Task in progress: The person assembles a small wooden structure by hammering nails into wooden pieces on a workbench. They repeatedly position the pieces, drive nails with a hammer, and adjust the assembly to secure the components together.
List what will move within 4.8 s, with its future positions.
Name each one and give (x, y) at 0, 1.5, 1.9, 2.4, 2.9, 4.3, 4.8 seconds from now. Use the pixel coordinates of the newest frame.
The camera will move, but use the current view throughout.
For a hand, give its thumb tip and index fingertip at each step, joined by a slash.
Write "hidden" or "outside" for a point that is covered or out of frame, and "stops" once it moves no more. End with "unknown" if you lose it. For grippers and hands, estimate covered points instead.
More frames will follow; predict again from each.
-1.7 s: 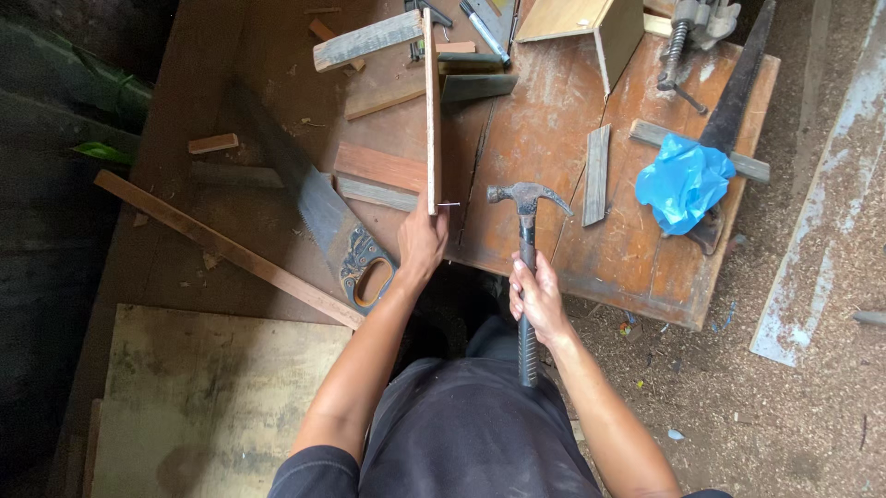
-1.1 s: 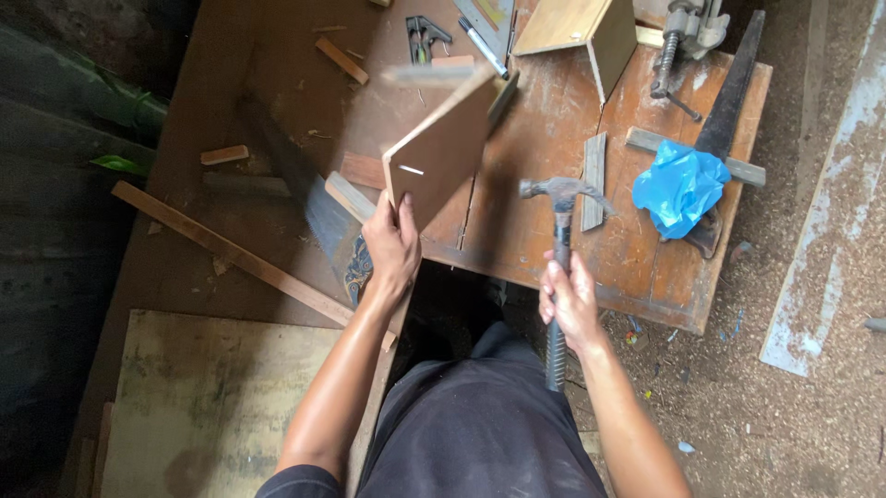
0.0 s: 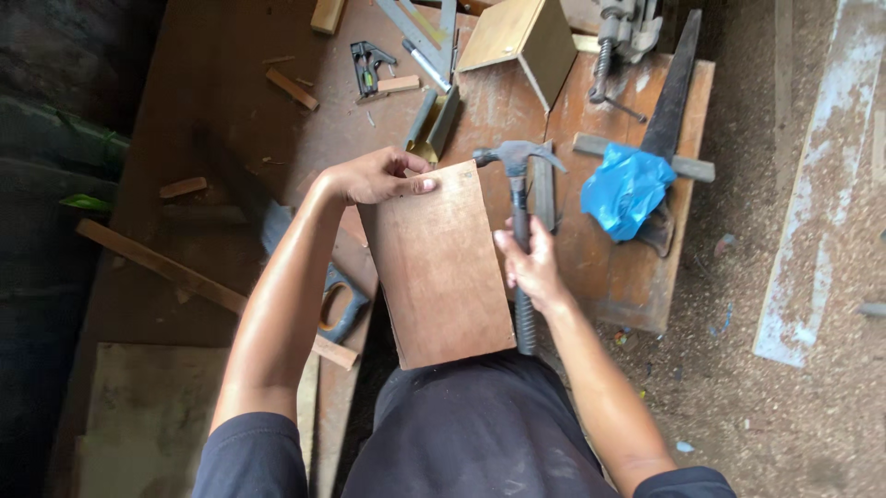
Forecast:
claw hammer: (521, 228) (514, 204) (516, 203) (516, 197) (517, 196) (552, 175) (532, 180)
plywood panel with wooden legs: (438, 263) (441, 231) (441, 234) stops
left hand: (435, 187)/(435, 195) (473, 140)/(466, 137) (472, 141)/(466, 138) (464, 132)/(466, 131) (468, 135)/(468, 131) (468, 141)/(472, 135) (457, 154)/(467, 145)
right hand: (498, 235)/(508, 226) (487, 216)/(501, 205) (488, 216)/(502, 204) (485, 211)/(504, 197) (483, 211)/(504, 197) (538, 182)/(537, 185) (526, 197)/(537, 180)

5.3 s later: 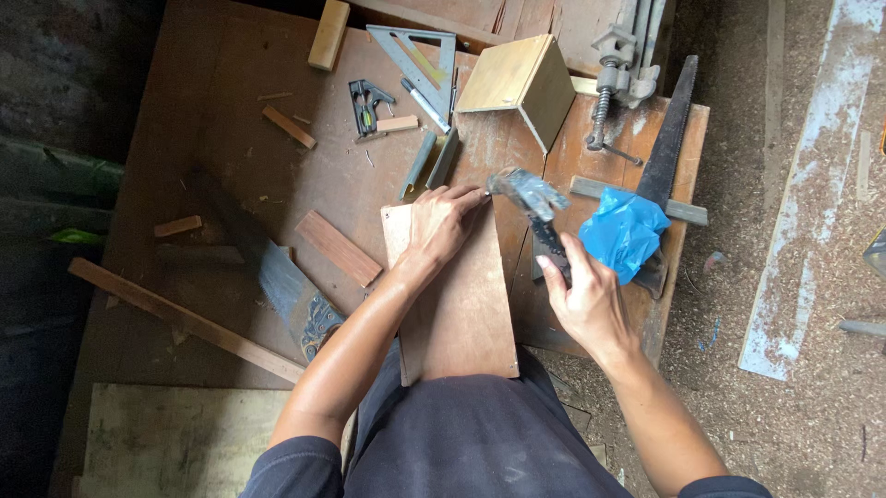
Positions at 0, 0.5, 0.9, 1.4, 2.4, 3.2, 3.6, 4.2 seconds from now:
claw hammer: (550, 242) (541, 240) (548, 237) (551, 240) (542, 256) (528, 307) (529, 373) (536, 378)
plywood panel with wooden legs: (454, 290) (454, 288) (456, 289) (457, 288) (457, 289) (463, 361) (467, 431) (477, 431)
left hand: (471, 207)/(485, 190) (466, 210)/(483, 192) (465, 208)/(481, 193) (468, 206)/(483, 189) (474, 208)/(485, 192) (474, 280)/(487, 258) (478, 350)/(487, 331) (485, 352)/(490, 339)
right hand: (543, 258)/(557, 235) (535, 258)/(547, 233) (538, 254)/(552, 232) (542, 259)/(555, 240) (523, 265)/(530, 262) (505, 323)/(515, 307) (505, 390)/(514, 369) (510, 388)/(522, 372)

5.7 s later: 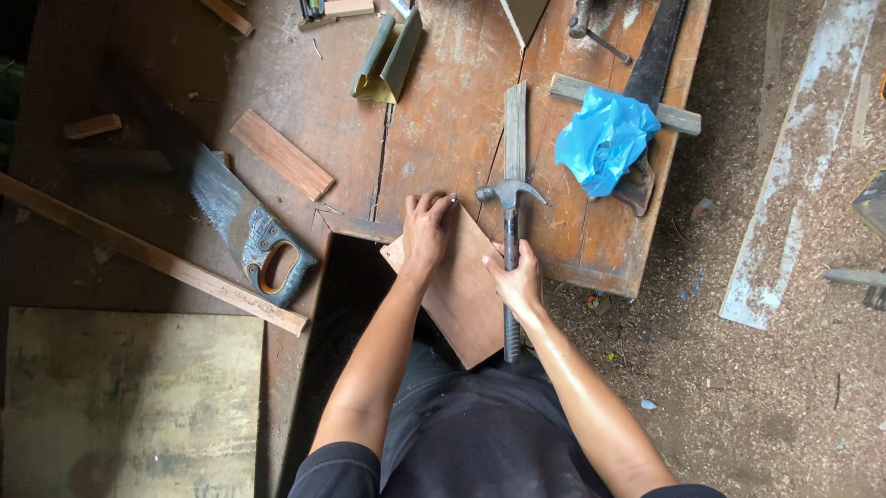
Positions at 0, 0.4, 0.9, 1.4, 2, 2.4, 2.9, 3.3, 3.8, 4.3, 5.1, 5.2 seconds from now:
claw hammer: (511, 253) (504, 254) (501, 247) (498, 245) (516, 235) (504, 244) (510, 237) (515, 234) (501, 236) (526, 246) (503, 236) (498, 232)
left hand: (447, 211)/(453, 195) (444, 212)/(453, 191) (451, 207)/(453, 195) (453, 207)/(449, 201) (453, 205)/(447, 204) (451, 210)/(444, 207) (453, 202)/(448, 199) (450, 213)/(443, 203) (450, 216)/(442, 201) (447, 209)/(436, 201) (438, 214)/(429, 204) (438, 214)/(428, 203)
right hand: (485, 259)/(504, 252) (476, 270)/(502, 259) (470, 259)/(499, 247) (472, 261)/(501, 246) (510, 247)/(518, 237) (500, 253)/(510, 232) (504, 249)/(512, 235) (508, 247)/(515, 230) (502, 249)/(506, 228) (519, 257)/(522, 246) (507, 255)/(510, 245) (505, 250)/(507, 242)

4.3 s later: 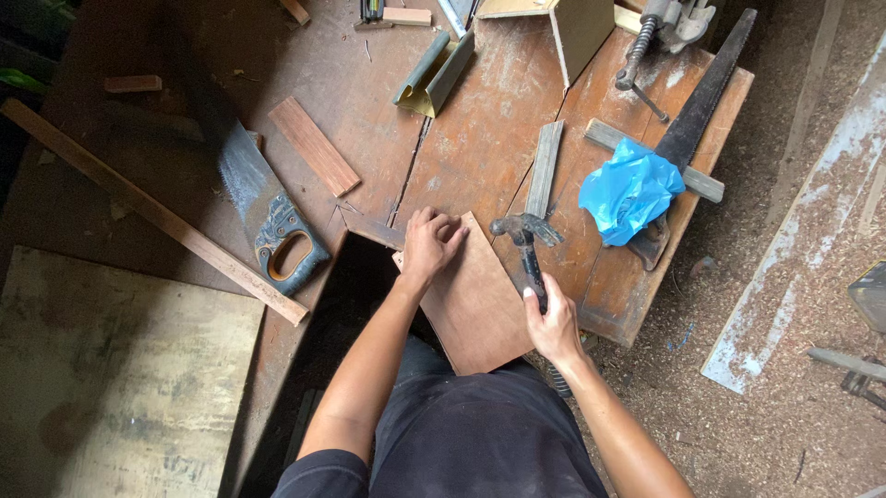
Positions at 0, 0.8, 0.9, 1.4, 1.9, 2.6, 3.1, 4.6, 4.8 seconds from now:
claw hammer: (536, 281) (516, 268) (513, 263) (553, 275) (530, 288) (525, 288) (545, 263) (548, 277) (536, 273)
right hand: (528, 291)/(532, 281) (518, 287)/(521, 277) (517, 282)/(519, 274) (550, 296)/(549, 296) (534, 303)/(535, 296) (531, 298)/(536, 292) (546, 274)/(550, 252) (548, 290)/(550, 291) (533, 281)/(532, 273)

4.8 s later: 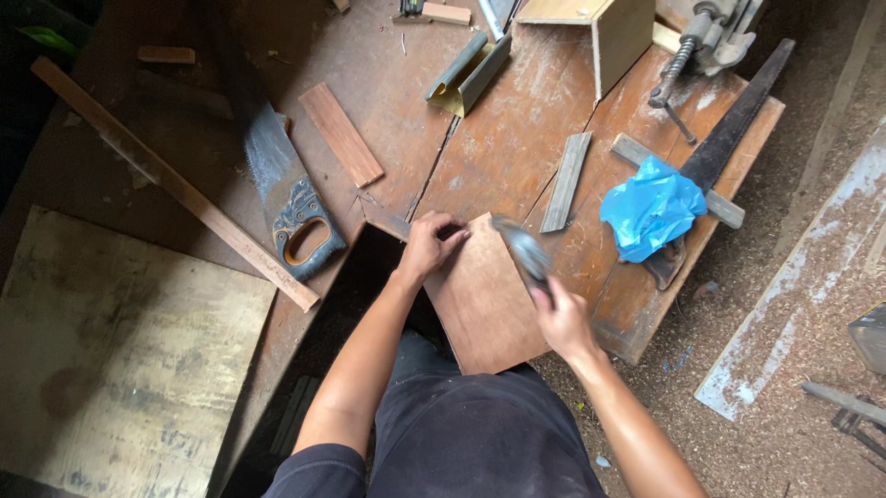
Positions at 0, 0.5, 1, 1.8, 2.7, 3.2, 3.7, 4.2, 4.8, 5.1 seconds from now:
claw hammer: (539, 281) (554, 276) (560, 282) (536, 274) (524, 286) (523, 275) (526, 265) (544, 247) (528, 255) (513, 254)
plywood panel with wooden legs: (483, 295) (481, 296) (471, 293) (446, 310) (448, 290) (461, 294) (460, 292) stops
left hand: (467, 232)/(461, 222) (484, 249)/(467, 217) (491, 236)/(466, 226) (468, 274)/(450, 266) (458, 223)/(431, 211) (446, 225)/(446, 215) stops
right hand: (535, 289)/(534, 281) (552, 288)/(555, 298) (557, 290)/(550, 302) (532, 286)/(526, 294) (520, 295)/(528, 279) (520, 286)/(525, 267) (521, 276)/(528, 262) (550, 263)/(545, 262) (531, 263)/(537, 269) (513, 267)/(517, 264)

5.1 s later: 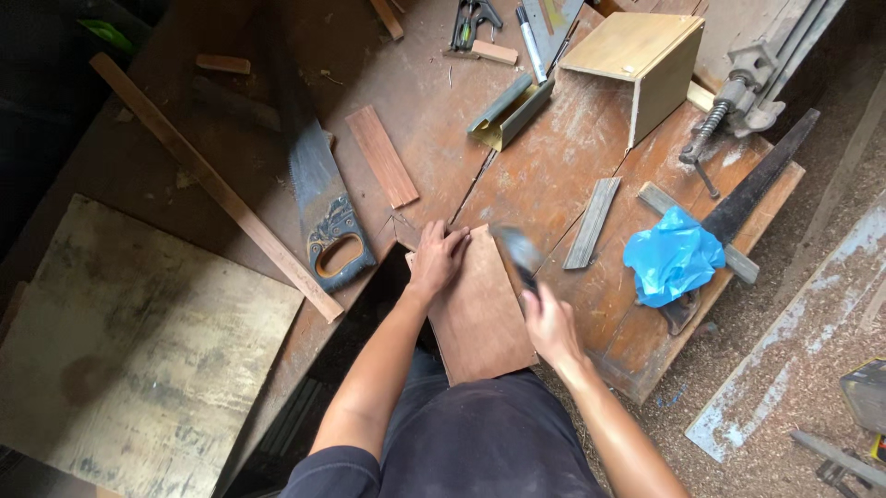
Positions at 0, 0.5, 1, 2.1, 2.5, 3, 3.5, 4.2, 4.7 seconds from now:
claw hammer: (530, 281) (539, 294) (541, 297) (517, 305) (512, 311) (536, 336) (610, 329) (615, 290) (580, 240)
plywood panel with wooden legs: (475, 307) (472, 307) (472, 306) (459, 318) (439, 330) (439, 382) (534, 313) (522, 232) (500, 195)
left hand: (468, 239)/(466, 232) (471, 239)/(463, 233) (464, 264)/(446, 234) (413, 276)/(396, 278) (393, 268)/(388, 280) (438, 364)/(397, 370) (521, 338)/(491, 329) (567, 246)/(548, 206) (531, 185)/(496, 152)
right hand: (529, 293)/(532, 292) (541, 307)/(539, 314) (540, 303)/(533, 316) (498, 307)/(509, 305) (486, 314)/(497, 316) (513, 343)/(513, 340) (591, 334)/(586, 330) (598, 287)/(597, 290) (570, 236)/(577, 240)

